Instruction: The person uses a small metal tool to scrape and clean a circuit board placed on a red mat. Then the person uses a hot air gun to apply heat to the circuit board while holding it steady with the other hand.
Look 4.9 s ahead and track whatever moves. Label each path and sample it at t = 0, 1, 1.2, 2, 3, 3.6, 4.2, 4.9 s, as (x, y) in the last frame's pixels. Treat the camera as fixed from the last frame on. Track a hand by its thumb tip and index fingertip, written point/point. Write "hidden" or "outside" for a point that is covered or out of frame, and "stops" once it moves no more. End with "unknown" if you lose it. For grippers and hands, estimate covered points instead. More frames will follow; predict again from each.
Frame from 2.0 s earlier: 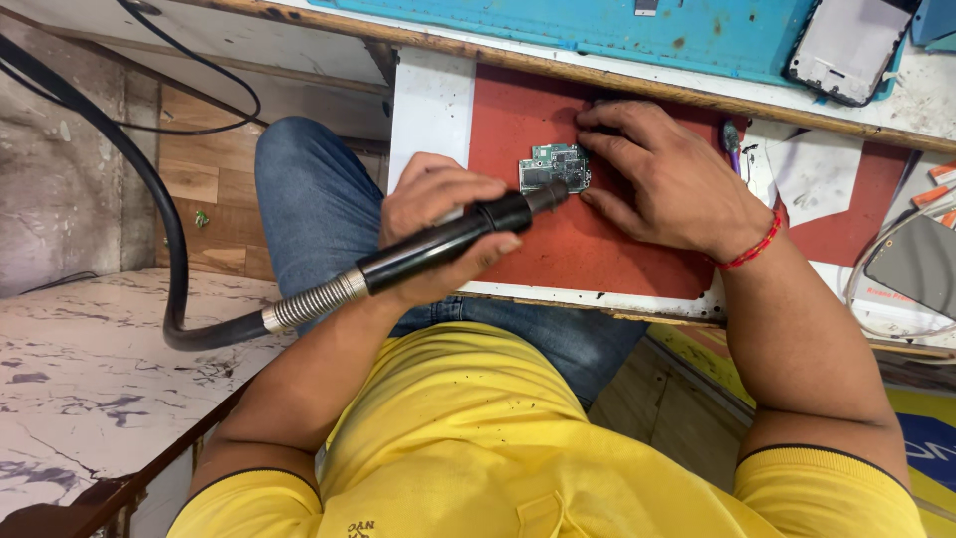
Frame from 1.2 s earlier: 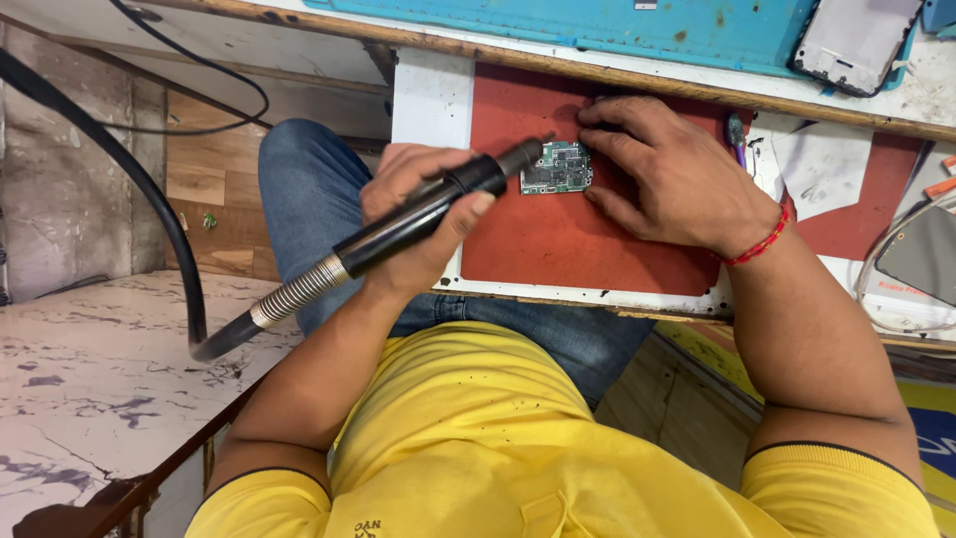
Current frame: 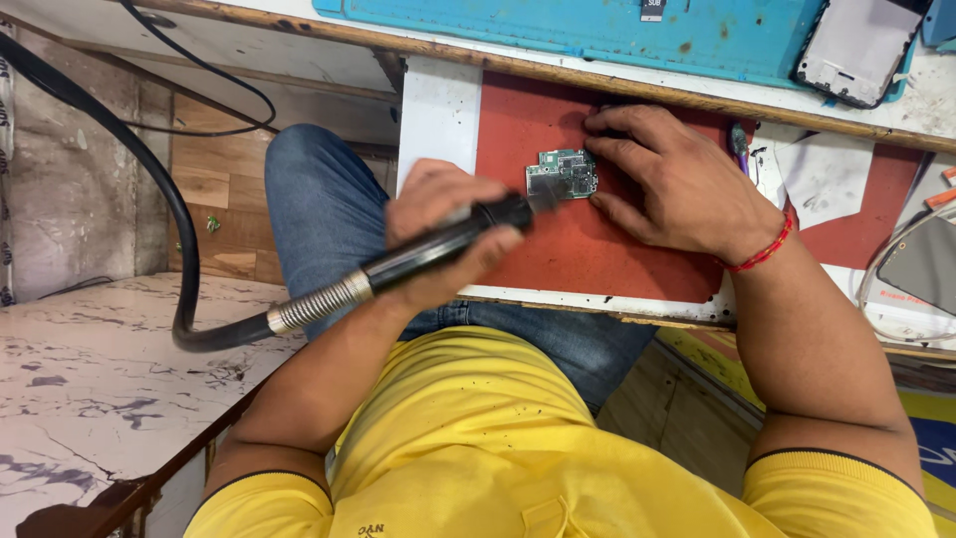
black hot air gun: (430, 251) (410, 235) (410, 231) (434, 250) (413, 234) (432, 252) (411, 234) (412, 237)
left hand: (515, 230)/(503, 201) (508, 228)/(487, 187) (501, 220)/(483, 182) (518, 239)/(500, 193) (507, 222)/(487, 178) (513, 233)/(498, 194) (509, 225)/(490, 184) (509, 220)/(487, 182)

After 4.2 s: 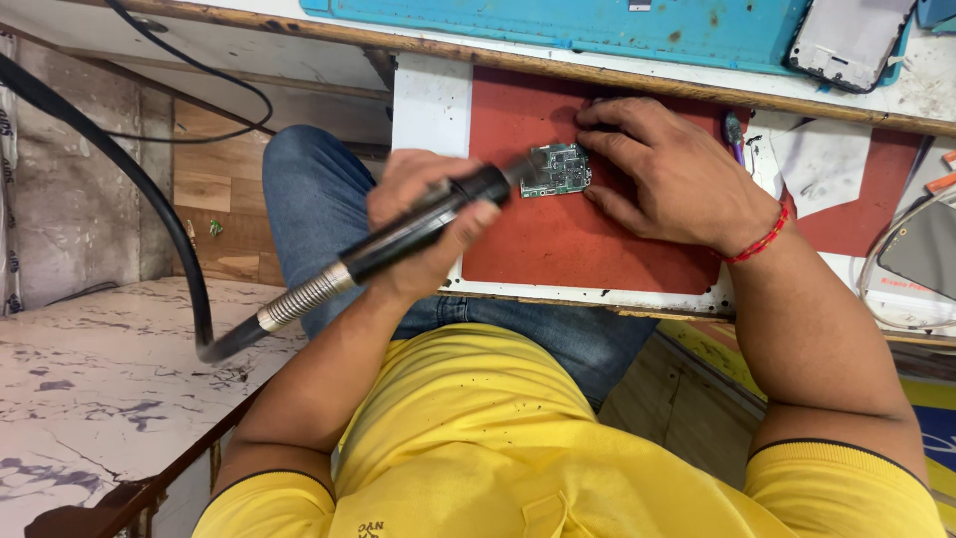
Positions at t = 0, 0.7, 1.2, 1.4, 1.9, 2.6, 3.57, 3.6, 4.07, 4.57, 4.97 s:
black hot air gun: (406, 235) (408, 238) (418, 237) (397, 231) (414, 244) (420, 244) (428, 257) (420, 250) (415, 244) (406, 234) (409, 238)
left hand: (503, 224)/(484, 183) (503, 218)/(481, 181) (503, 219)/(483, 177) (488, 210)/(474, 180) (504, 226)/(485, 192) (512, 231)/(490, 184) (508, 231)/(489, 189) (507, 230)/(488, 189) (502, 223)/(483, 184) (507, 231)/(488, 188) (496, 217)/(476, 180)

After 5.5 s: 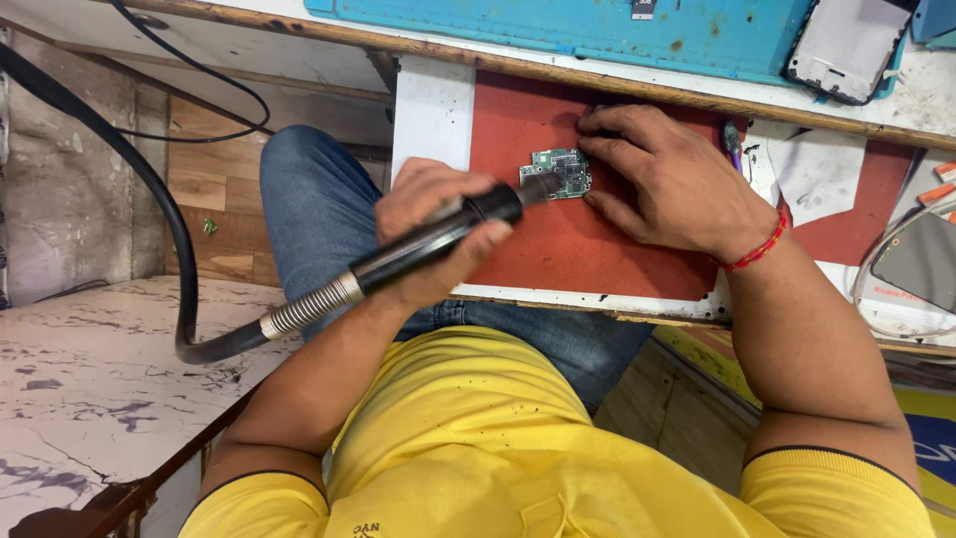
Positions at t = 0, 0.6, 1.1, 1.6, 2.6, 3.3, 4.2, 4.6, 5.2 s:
black hot air gun: (420, 248) (419, 251) (416, 248) (398, 236) (417, 247) (409, 255) (419, 239) (440, 258) (446, 262)
small green circuit board: (557, 175) (555, 171) (556, 171) (564, 172) (571, 170) (579, 166) (571, 167) (560, 172) (557, 176)
left hand: (504, 225)/(486, 186) (502, 227)/(485, 191) (495, 216)/(476, 182) (494, 221)/(478, 194) (495, 213)/(472, 180) (495, 231)/(477, 201) (515, 245)/(495, 194) (524, 246)/(501, 194) (525, 248)/(502, 193)
right hand: (596, 197)/(584, 143) (597, 195)/(585, 140) (586, 206)/(575, 140) (583, 199)/(576, 142) (591, 200)/(582, 142) (599, 195)/(594, 139) (615, 186)/(613, 135) (604, 192)/(598, 136) (594, 200)/(585, 142)

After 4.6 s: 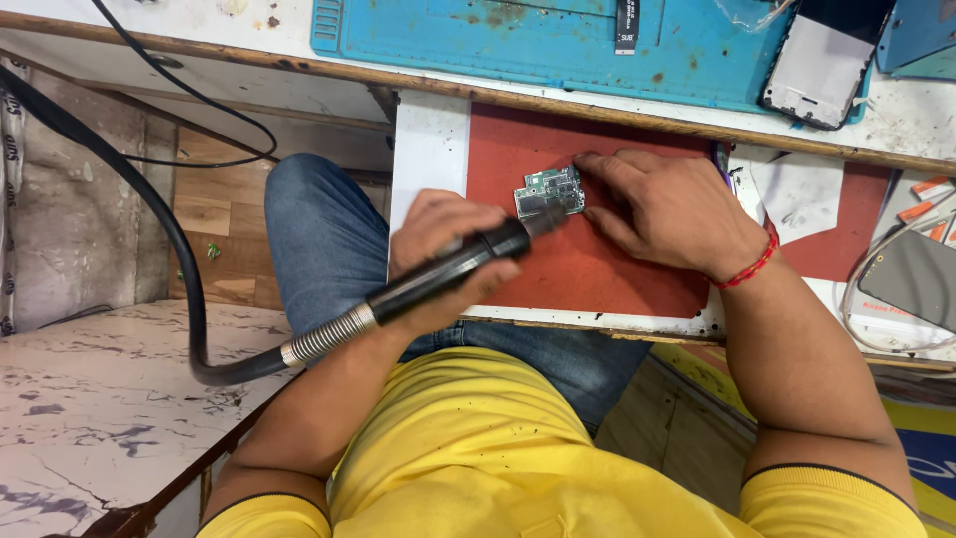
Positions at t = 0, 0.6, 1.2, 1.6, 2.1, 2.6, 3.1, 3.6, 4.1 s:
black hot air gun: (436, 278) (442, 282) (418, 261) (417, 265) (415, 269) (425, 281) (432, 283) (412, 256) (413, 261)
small green circuit board: (550, 194) (548, 198) (548, 198) (551, 197) (569, 203) (574, 195) (570, 194) (568, 197) (563, 202)
left hand: (516, 265)/(494, 216) (517, 268)/(495, 215) (515, 260)/(490, 207) (512, 262)/(487, 212) (508, 254)/(487, 212) (500, 246)/(480, 213) (508, 253)/(487, 216) (499, 240)/(476, 208) (505, 246)/(482, 207)
right hand: (593, 212)/(585, 160) (583, 220)/(573, 165) (582, 220)/(578, 167) (583, 223)/(574, 168) (574, 249)/(612, 192) (574, 240)/(593, 164) (587, 231)/(588, 162) (600, 230)/(584, 166) (601, 235)/(580, 171)

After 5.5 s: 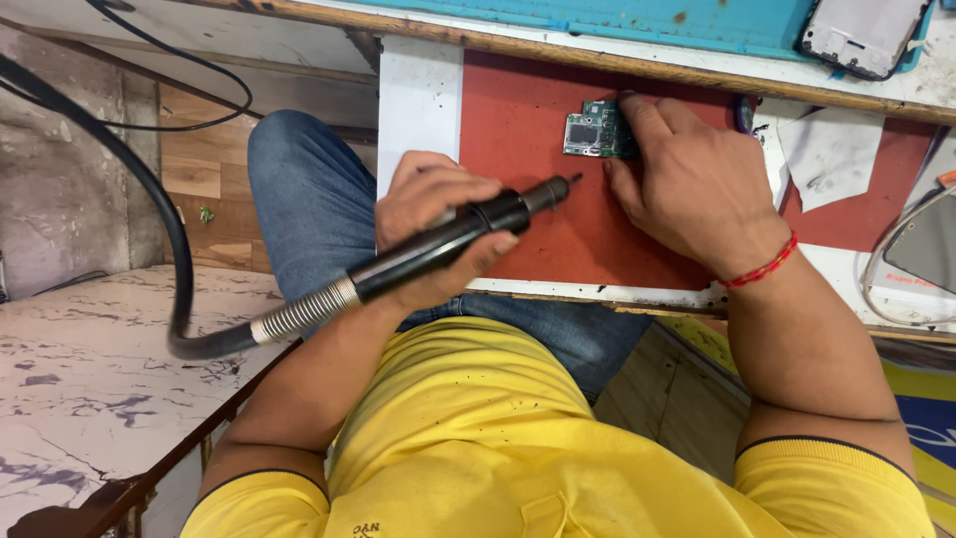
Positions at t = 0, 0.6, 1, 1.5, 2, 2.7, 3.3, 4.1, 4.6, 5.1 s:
black hot air gun: (424, 254) (402, 234) (433, 257) (438, 250) (415, 230) (412, 230) (430, 254) (404, 231) (406, 234) (422, 248)
small green circuit board: (599, 131) (577, 151) (566, 160) stops
right hand: (612, 165)/(628, 99) (598, 175)/(596, 113) (596, 184)/(587, 122) (601, 183)/(593, 121) (600, 188)/(589, 125) stops

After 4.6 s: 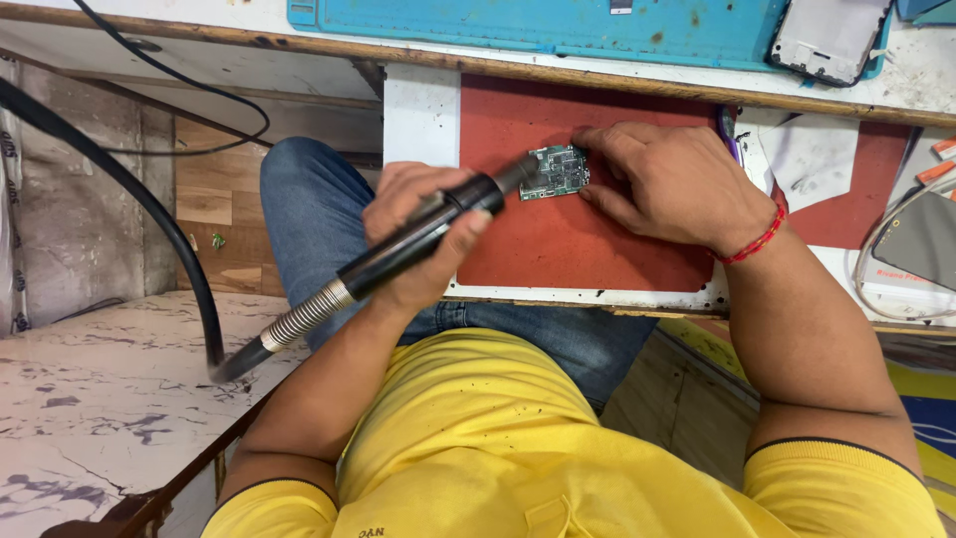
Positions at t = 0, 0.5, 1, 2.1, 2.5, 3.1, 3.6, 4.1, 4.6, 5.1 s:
black hot air gun: (406, 245) (422, 258) (433, 269) (422, 254) (411, 239) (437, 262) (427, 248) (412, 251) (394, 247) (389, 238)
small green circuit board: (554, 172) (558, 168) (561, 164) (555, 168) (558, 170) (557, 171) (559, 174) (559, 175) (570, 167) (576, 186)
left hand: (503, 230)/(480, 191) (510, 242)/(489, 203) (507, 237)/(483, 194) (506, 235)/(487, 196) (509, 233)/(487, 188) (511, 232)/(486, 188) (515, 234)/(490, 184) (502, 234)/(484, 201) (482, 236)/(466, 198) (484, 248)/(473, 208)
right hand: (588, 192)/(580, 133) (589, 191)/(579, 136) (599, 191)/(582, 133) (589, 189)/(586, 130) (592, 190)/(587, 133) (597, 190)/(587, 134) (597, 193)/(586, 136) (595, 199)/(576, 139) (593, 198)/(590, 141) (597, 211)/(598, 149)

